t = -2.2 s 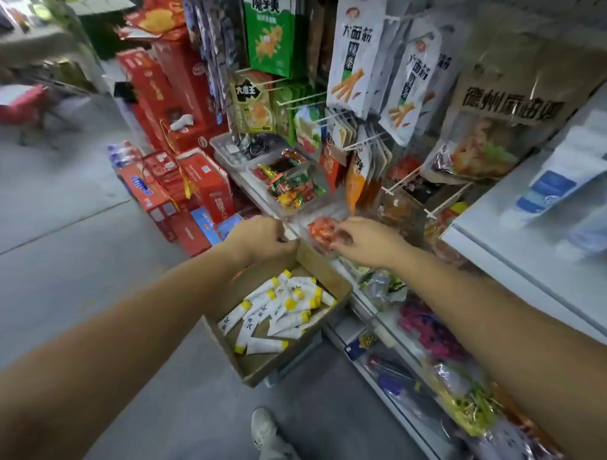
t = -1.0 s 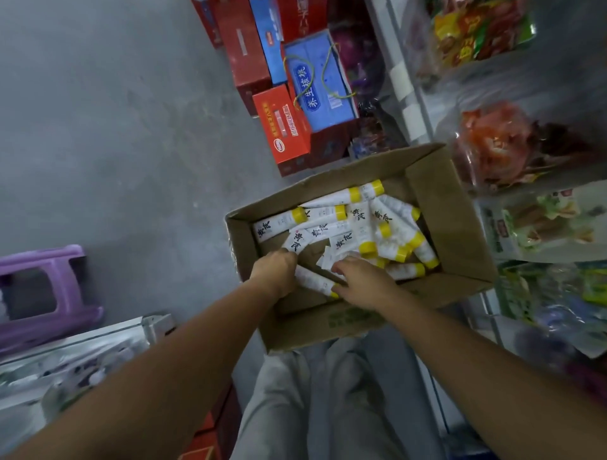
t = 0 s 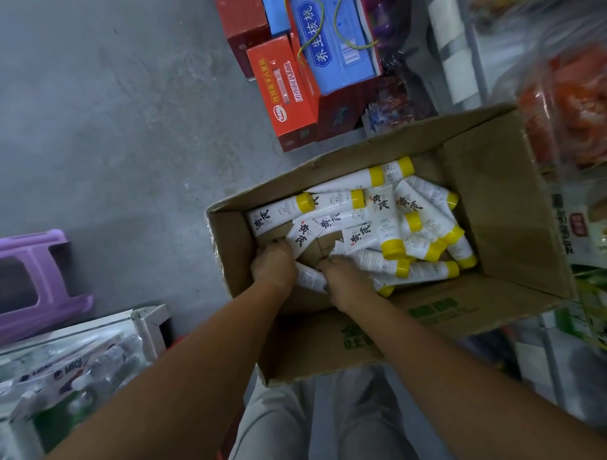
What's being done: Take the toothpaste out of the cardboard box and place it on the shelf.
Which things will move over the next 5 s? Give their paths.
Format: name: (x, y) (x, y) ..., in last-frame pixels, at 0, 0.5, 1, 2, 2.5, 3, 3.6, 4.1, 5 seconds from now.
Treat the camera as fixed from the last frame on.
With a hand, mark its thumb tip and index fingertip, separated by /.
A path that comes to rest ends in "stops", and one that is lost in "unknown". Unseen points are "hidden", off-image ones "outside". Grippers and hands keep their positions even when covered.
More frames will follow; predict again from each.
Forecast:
white toothpaste tube with yellow cap: (300, 238) (299, 240) (300, 248) (385, 187) hidden hidden hidden hidden hidden
white toothpaste tube with yellow cap: (311, 278) (299, 277) (314, 276) (557, 244) hidden hidden hidden hidden hidden
left hand: (286, 256)/(279, 246) (291, 249)/(279, 234) (293, 260)/(283, 252) (377, 256)/(377, 186) unknown
right hand: (328, 288)/(319, 268) (306, 280)/(295, 257) (322, 279)/(309, 261) (584, 225)/outside unknown

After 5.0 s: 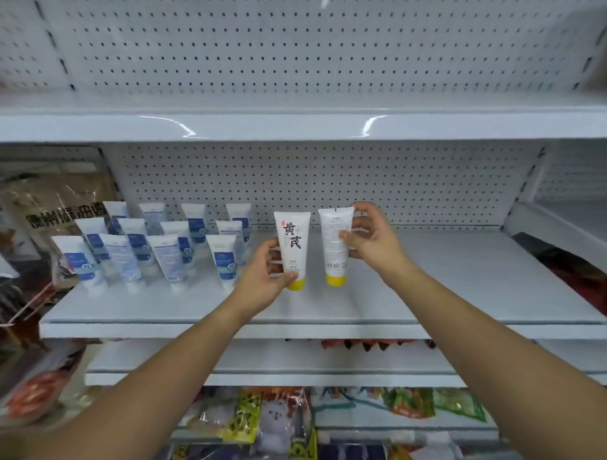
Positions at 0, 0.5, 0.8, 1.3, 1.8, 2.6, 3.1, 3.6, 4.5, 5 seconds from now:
white toothpaste tube with yellow cap: (293, 248) (282, 249) (287, 240) (289, 230) (284, 228) (285, 227) stops
white toothpaste tube with yellow cap: (336, 245) (337, 233) (333, 237) (331, 226) (325, 222) (326, 225) (326, 218) (324, 224) stops
left hand: (297, 273)/(285, 243) (286, 271)/(275, 244) (290, 260)/(280, 236) (288, 248)/(281, 229) (283, 243)/(279, 228) (289, 250)/(276, 230) (330, 244)/(317, 227) (326, 248)/(322, 230) (323, 249)/(321, 232) (325, 245)/(311, 236)
right hand: (342, 234)/(348, 212) (342, 224)/(348, 204) (339, 229)/(343, 211) (337, 222)/(340, 204) (330, 219)/(333, 201) (332, 222)/(335, 205) (330, 216)/(335, 199) (329, 221)/(332, 206) (329, 224)/(331, 209) (348, 232)/(352, 228)

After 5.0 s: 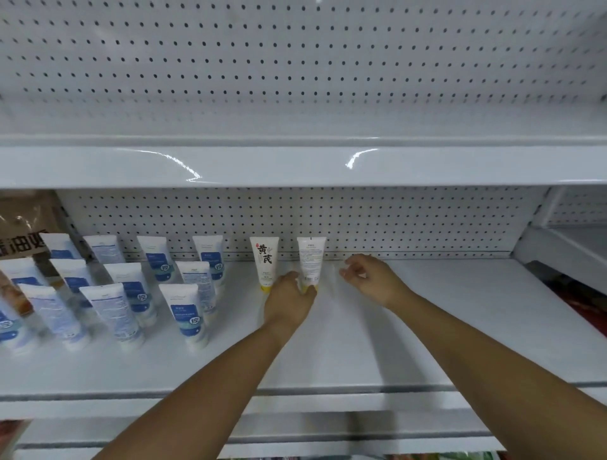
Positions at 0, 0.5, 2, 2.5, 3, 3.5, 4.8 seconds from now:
left hand: (312, 285)/(296, 272) (306, 300)/(282, 291) outside outside outside outside outside
right hand: (340, 270)/(345, 263) (353, 301)/(355, 280) outside outside outside outside outside

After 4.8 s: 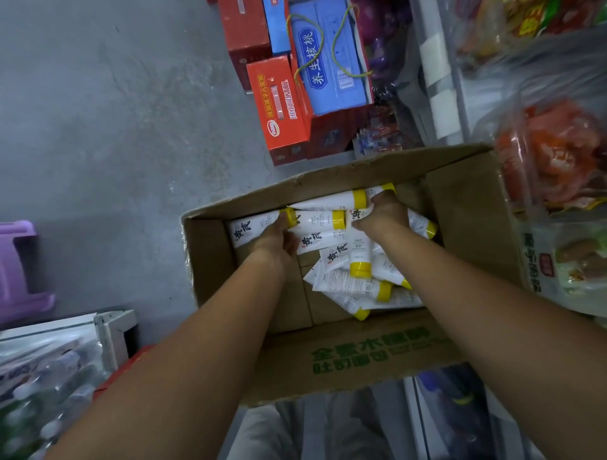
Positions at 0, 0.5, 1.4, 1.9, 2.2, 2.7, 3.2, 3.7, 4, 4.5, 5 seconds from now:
white toothpaste tube with yellow cap: (261, 226) (266, 243) (332, 248) hidden hidden hidden hidden hidden hidden hidden hidden
white toothpaste tube with yellow cap: (359, 243) (359, 246) (495, 251) hidden hidden hidden hidden hidden hidden hidden hidden
left hand: (295, 213)/(291, 225) (297, 252)/(296, 255) (329, 317)/(319, 252) unknown
right hand: (349, 222)/(375, 201) (359, 222)/(364, 206) (514, 230)/(556, 178) unknown

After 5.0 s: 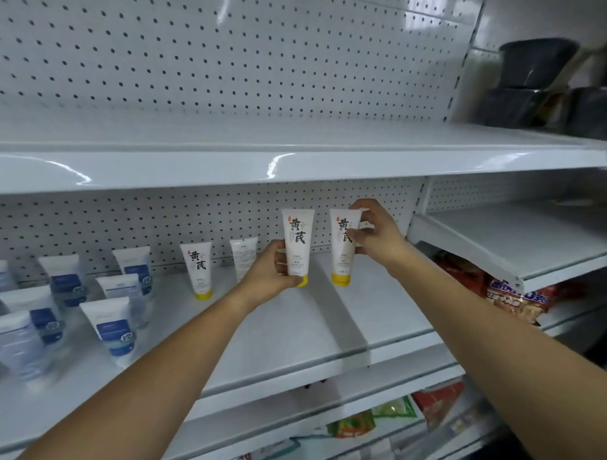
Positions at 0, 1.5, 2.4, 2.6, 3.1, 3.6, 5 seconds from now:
white toothpaste tube with yellow cap: (298, 245) (289, 257) stops
white toothpaste tube with yellow cap: (343, 246) (334, 224) (343, 228) (342, 233) (339, 237) (334, 242) (328, 251)
left hand: (303, 282)/(293, 250) (294, 279)/(283, 259) (326, 271)/(314, 256) (348, 260)/(327, 243) (337, 257)/(325, 243) (332, 263)/(324, 247) (326, 273)/(318, 258)
right hand: (352, 231)/(352, 212) (336, 212)/(336, 207) (345, 221)/(344, 206) (344, 228)/(342, 212) (341, 232)/(342, 214) (337, 238)/(336, 222) (332, 246)/(330, 231)

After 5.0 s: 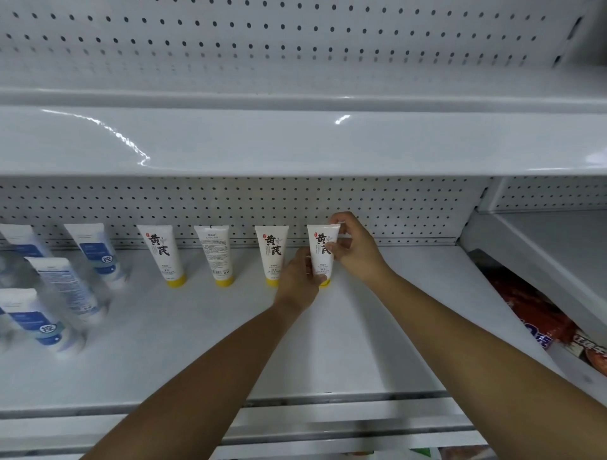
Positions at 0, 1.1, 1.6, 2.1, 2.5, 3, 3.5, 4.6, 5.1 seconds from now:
left hand: (324, 277)/(317, 256) (320, 279)/(315, 260) (320, 280)/(304, 262) (281, 304)/(259, 284) (123, 370)/(93, 360) outside outside outside outside
right hand: (330, 246)/(330, 227) (326, 247)/(327, 227) (344, 265)/(348, 257) (331, 296)/(330, 271) (194, 341)/(198, 310) outside outside outside outside

